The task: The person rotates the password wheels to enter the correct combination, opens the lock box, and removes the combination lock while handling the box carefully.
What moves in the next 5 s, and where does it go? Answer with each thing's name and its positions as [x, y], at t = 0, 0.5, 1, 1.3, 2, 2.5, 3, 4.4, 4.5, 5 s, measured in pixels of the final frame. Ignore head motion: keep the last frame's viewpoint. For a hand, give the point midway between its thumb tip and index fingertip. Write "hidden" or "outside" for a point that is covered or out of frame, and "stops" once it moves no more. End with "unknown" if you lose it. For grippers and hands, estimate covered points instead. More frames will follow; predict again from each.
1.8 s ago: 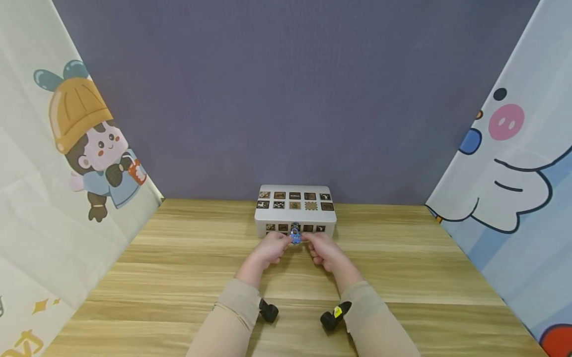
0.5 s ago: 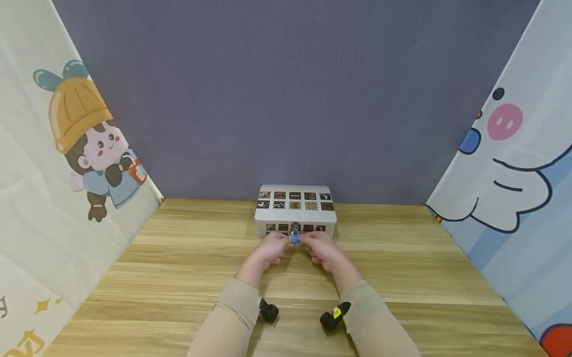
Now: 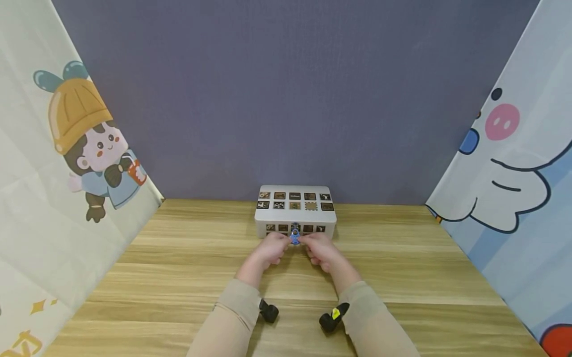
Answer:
right hand: [299, 243] [299, 244] [300, 244] [300, 244] [301, 243] [304, 239] [307, 235] [300, 242] stops

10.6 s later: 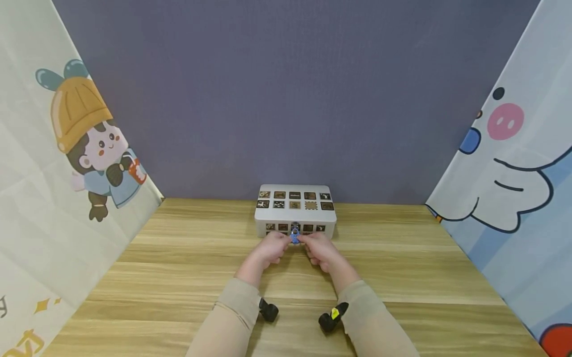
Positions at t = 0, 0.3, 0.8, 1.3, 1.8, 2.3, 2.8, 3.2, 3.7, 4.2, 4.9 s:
right hand: [299, 243] [300, 242] [304, 237] [307, 235] [303, 238] [300, 242] [300, 243] [300, 242] [300, 243] [304, 237] [309, 236]

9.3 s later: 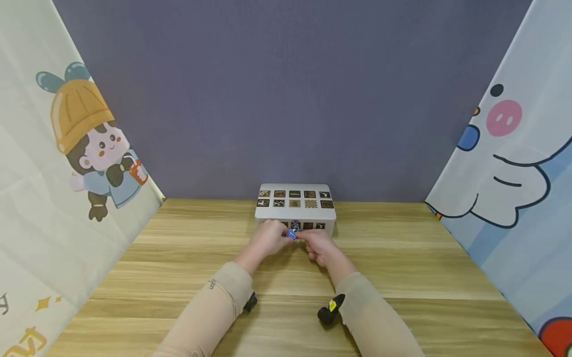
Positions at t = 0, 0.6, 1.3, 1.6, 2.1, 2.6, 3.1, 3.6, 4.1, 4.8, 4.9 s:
small blue combination padlock: [291, 233] [291, 233] [295, 234] [297, 234] [299, 230] [299, 224] [302, 224] [300, 235] [301, 244] [302, 257] [302, 258]
left hand: [293, 242] [294, 238] [298, 240] [298, 240] [300, 233] [297, 225] [298, 227] [297, 237] [297, 246] [296, 259] [296, 260]
right hand: [297, 237] [297, 237] [302, 238] [302, 238] [304, 234] [305, 227] [309, 226] [307, 236] [308, 245] [307, 257] [307, 259]

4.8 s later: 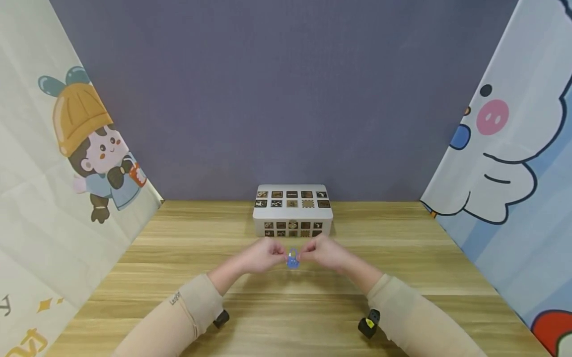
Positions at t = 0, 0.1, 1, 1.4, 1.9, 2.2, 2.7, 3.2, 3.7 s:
small blue combination padlock: [293, 262] [293, 262] [291, 274] [291, 279] [291, 281] stops
left hand: [288, 263] [288, 264] [285, 277] [284, 280] [284, 283] [284, 284] [284, 286] [284, 287] [286, 255]
right hand: [299, 261] [299, 263] [300, 276] [300, 280] [300, 282] [302, 283] [301, 284] [300, 285] [303, 250]

